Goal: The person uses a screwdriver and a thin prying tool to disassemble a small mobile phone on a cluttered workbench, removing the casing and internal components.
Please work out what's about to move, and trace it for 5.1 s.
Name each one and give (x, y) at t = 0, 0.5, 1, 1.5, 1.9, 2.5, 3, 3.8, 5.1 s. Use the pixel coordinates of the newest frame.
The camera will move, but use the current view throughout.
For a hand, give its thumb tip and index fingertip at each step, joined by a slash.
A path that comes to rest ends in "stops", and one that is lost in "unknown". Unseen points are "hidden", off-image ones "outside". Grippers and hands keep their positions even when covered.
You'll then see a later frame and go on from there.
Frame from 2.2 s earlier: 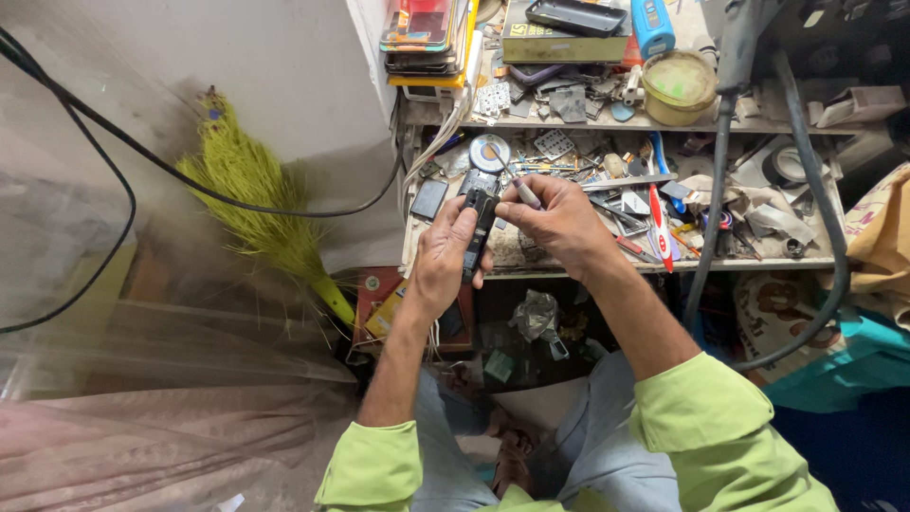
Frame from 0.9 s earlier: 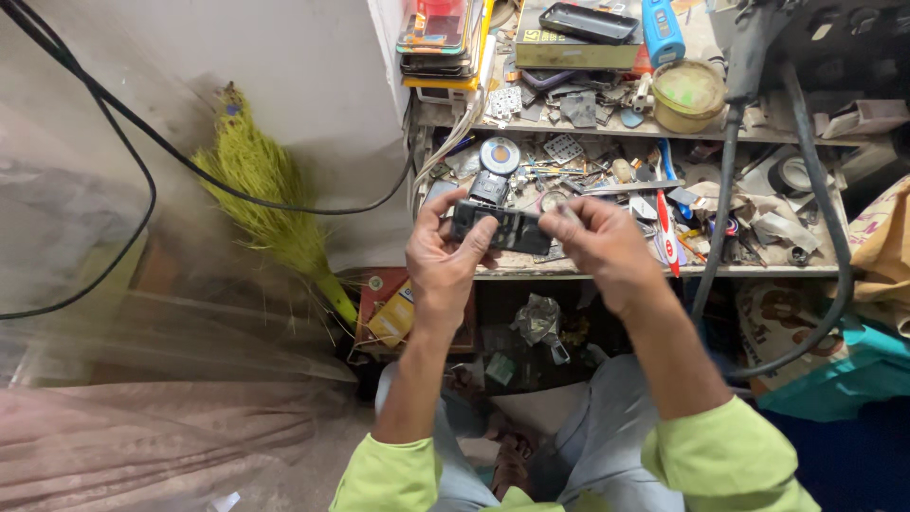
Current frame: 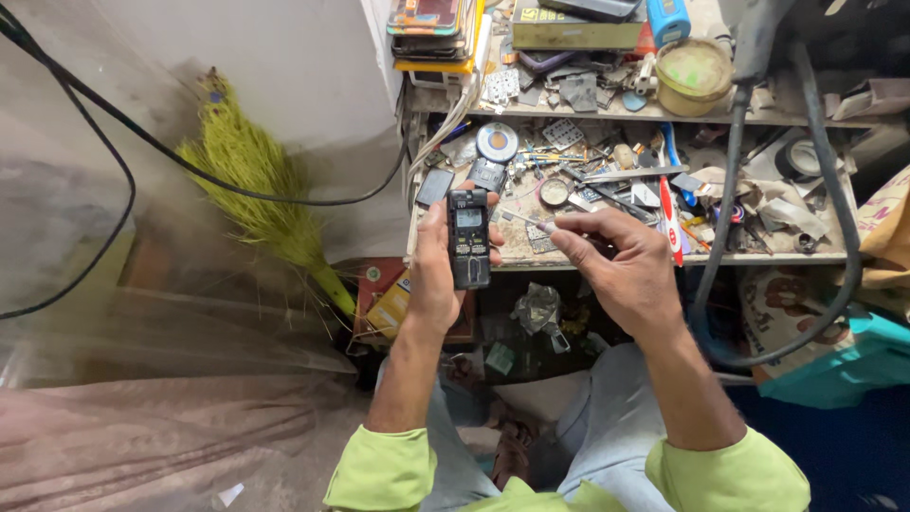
small black mobile phone: (469, 239) (474, 240) (464, 248) (466, 262) (462, 284) (475, 285) (475, 284) (475, 281) (491, 218)
small screwdriver with pale handle: (552, 229) (537, 237) (563, 242) (589, 263) (593, 274) (536, 290) (534, 291) (528, 294) (550, 236)
left hand: (434, 204)/(473, 183) (449, 219)/(482, 187) (493, 244)/(464, 194) (501, 265)/(462, 210) (494, 275)/(474, 239) (442, 247)/(478, 218) (445, 246)/(477, 215) (451, 241)/(482, 213) (481, 177)/(495, 151)
right hand: (556, 238)/(557, 222) (548, 249)/(549, 231) (587, 241)/(583, 236) (612, 256)/(604, 254) (622, 265)/(607, 270) (546, 299)/(549, 277) (541, 299)/(547, 278) (539, 303)/(537, 281) (558, 245)/(565, 231)

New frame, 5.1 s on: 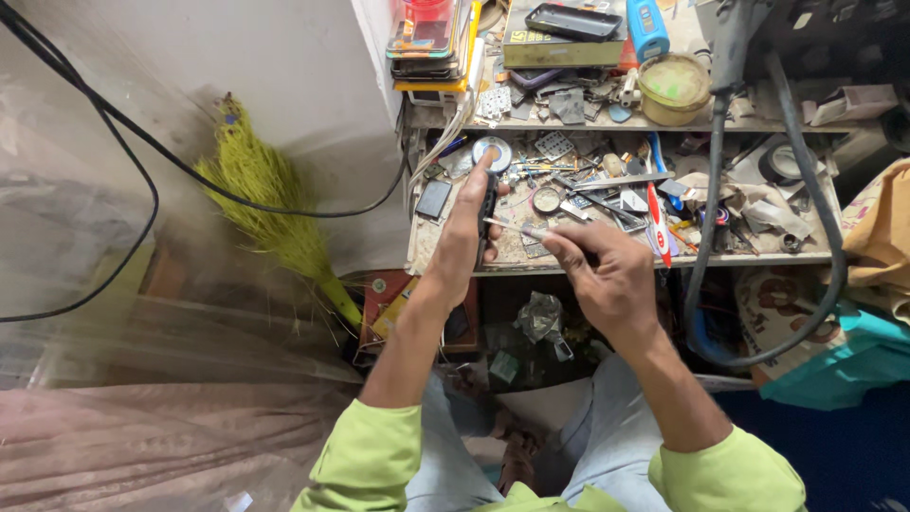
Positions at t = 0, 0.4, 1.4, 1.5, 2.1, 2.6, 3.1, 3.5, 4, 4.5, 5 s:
small black mobile phone: (485, 219) (484, 207) (483, 203) (481, 203) (471, 203) (482, 197) (487, 195) (506, 182) (470, 197) (464, 210) (469, 210)
small screwdriver with pale handle: (540, 233) (539, 219) (540, 215) (542, 213) (546, 206) (544, 216) (544, 215) (549, 223) (554, 218) (541, 221) (540, 223)
left hand: (473, 179)/(488, 156) (469, 163)/(492, 152) (470, 160)/(494, 149) (467, 160)/(490, 149) (457, 156)/(479, 144) (476, 167)/(473, 136) (484, 167)/(477, 133) (523, 177)/(490, 133) (457, 164)/(474, 136) (435, 181)/(471, 152) (444, 181)/(476, 151)
right hand: (548, 242)/(555, 228) (554, 224)/(555, 201) (558, 222)/(549, 204) (551, 230)/(546, 202) (559, 226)/(556, 202) (558, 225)/(558, 211) (557, 222)/(558, 208) (549, 235)/(543, 215) (567, 229)/(574, 213) (551, 227)/(555, 213) (549, 230)/(554, 215)

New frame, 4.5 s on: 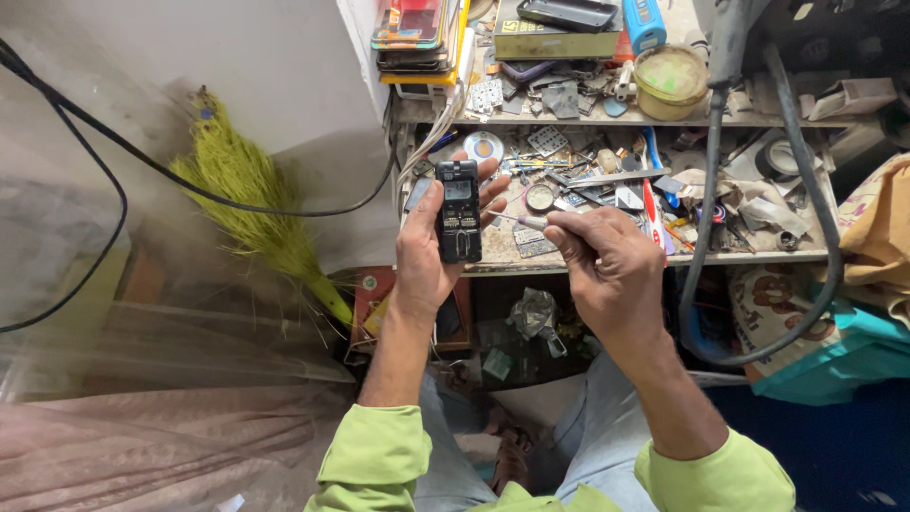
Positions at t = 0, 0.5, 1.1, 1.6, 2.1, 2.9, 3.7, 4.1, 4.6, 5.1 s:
small screwdriver with pale handle: (539, 223) (539, 225) (538, 229) (544, 229) (544, 226) (545, 224) (562, 206) (538, 199) (528, 198) (542, 188)
left hand: (428, 181)/(466, 151) (438, 182)/(471, 150) (459, 189)/(479, 150) (458, 189)/(477, 153) (464, 185)/(484, 152) (464, 183)/(485, 153) (445, 180)/(463, 148) (448, 184)/(470, 148) (461, 187)/(478, 151) (439, 200)/(431, 158)
right hand: (549, 230)/(554, 215) (548, 233)/(553, 217) (542, 232)/(550, 224) (542, 235)/(553, 217) (552, 230)/(555, 214) (561, 229)/(556, 215) (574, 215)/(577, 194) (512, 218)/(510, 200) (497, 204)/(500, 216) (531, 191)/(541, 210)

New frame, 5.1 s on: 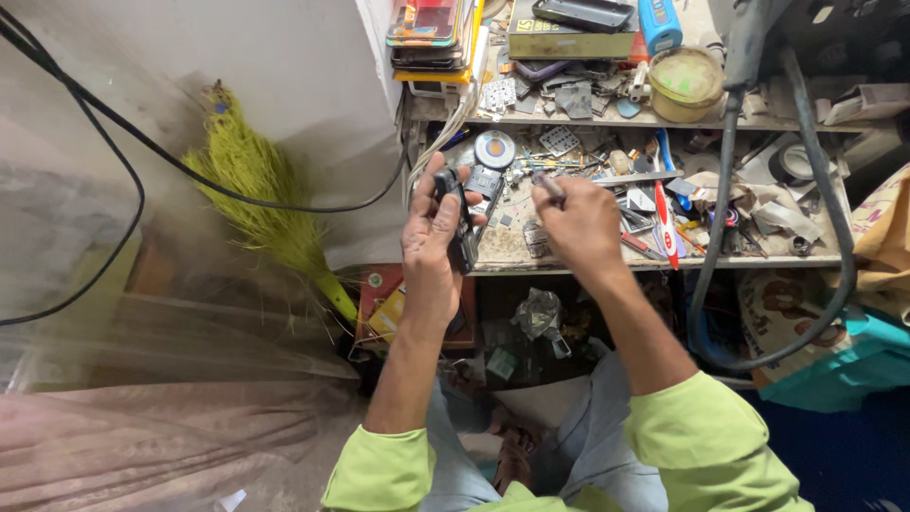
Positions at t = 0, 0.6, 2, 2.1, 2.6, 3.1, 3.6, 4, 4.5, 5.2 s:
small black mobile phone: (456, 220) (467, 232) (493, 276) (470, 285) (493, 265) (505, 241) stops
small screwdriver with pale handle: (550, 186) (683, 185) (684, 201) stops
flat metal prying tool: (631, 240) (631, 240) (631, 240) (631, 240) (635, 222) (655, 195) (578, 214) (565, 230) (570, 214) (580, 225)
left hand: (449, 199)/(440, 155) (462, 214)/(450, 164) (491, 247)/(471, 209) (464, 262)/(447, 226) (501, 247)/(473, 208) (515, 226)/(501, 188) (518, 227)/(498, 188) (518, 231)/(496, 192) (519, 234)/(497, 191) (519, 225)/(505, 192)
right hand: (540, 190)/(550, 210) (675, 197)/(696, 174) (582, 280)/(593, 249) (642, 248)/(652, 233) (642, 239)/(645, 223) (599, 212)/(601, 206) (533, 215)/(541, 203) (525, 225)/(534, 211) (540, 211)/(542, 207) (548, 216)/(550, 210)

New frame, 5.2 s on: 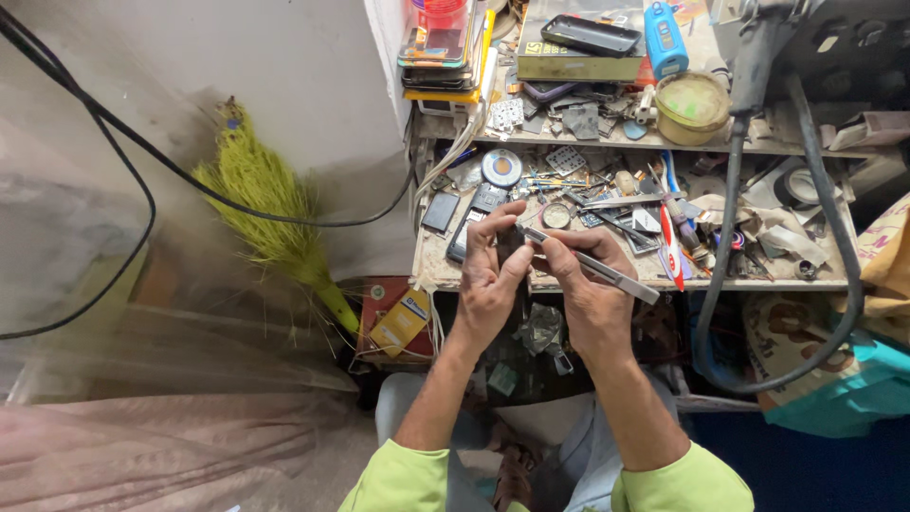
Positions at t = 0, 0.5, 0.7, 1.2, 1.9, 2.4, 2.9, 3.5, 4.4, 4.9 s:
small black mobile phone: (513, 267) (515, 268) (518, 266) (517, 269) (521, 236) (517, 245) (517, 243) (519, 247) (524, 244) (531, 245)
flat metal prying tool: (590, 265) (587, 273) (576, 287) (594, 267) (607, 239) (601, 258) (586, 280) (587, 277) (594, 259) (622, 267)
left hand: (526, 252)/(512, 220) (536, 256)/(510, 222) (543, 259)/(514, 222) (532, 253)/(516, 219) (547, 227)/(511, 179) (536, 237)/(511, 186) (534, 242)/(514, 191) (530, 239)/(512, 193) (525, 239)/(513, 195) (537, 252)/(514, 193)
right hand: (554, 246)/(556, 239) (550, 252)/(556, 241) (539, 260)/(548, 247) (558, 248)/(560, 240) (577, 220)/(579, 213) (565, 240)/(568, 227) (551, 254)/(563, 244) (551, 254)/(562, 241) (565, 242)/(565, 238) (589, 241)/(589, 235)

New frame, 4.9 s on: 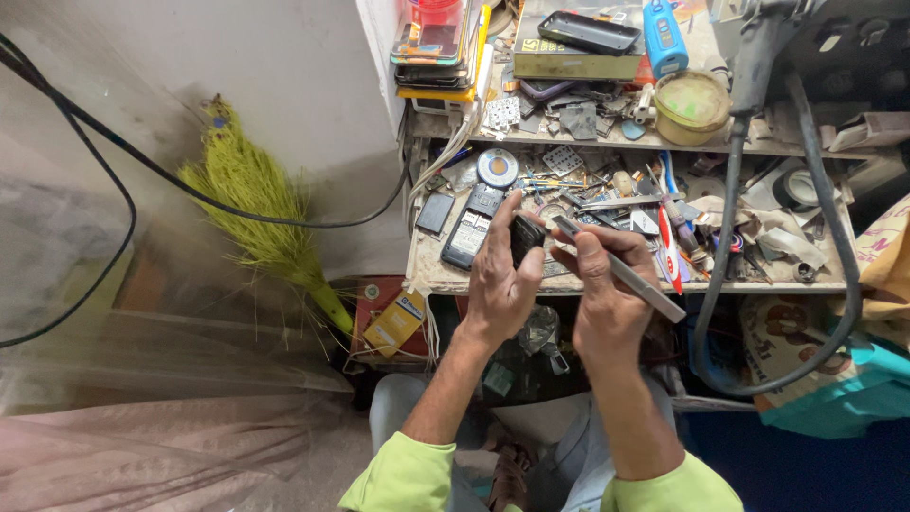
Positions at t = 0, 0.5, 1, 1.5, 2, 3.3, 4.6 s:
small black mobile phone: (526, 246) (534, 254) (535, 258) (544, 259) (551, 260) (561, 264) (550, 269)
flat metal prying tool: (619, 269) (624, 282) (619, 266) (632, 268) (624, 289) (643, 287) (589, 274)
left hand: (532, 252)/(509, 192) (545, 267)/(527, 201) (558, 267)/(543, 210) (553, 272)/(554, 212) (556, 277)/(557, 212) (580, 278)/(568, 229) (554, 296)/(534, 202)
right hand: (585, 242)/(585, 235) (577, 262)/(582, 248) (582, 259)/(577, 249) (590, 253)/(586, 242) (579, 263)/(586, 254) (600, 264)/(601, 252) (540, 290)/(554, 228)

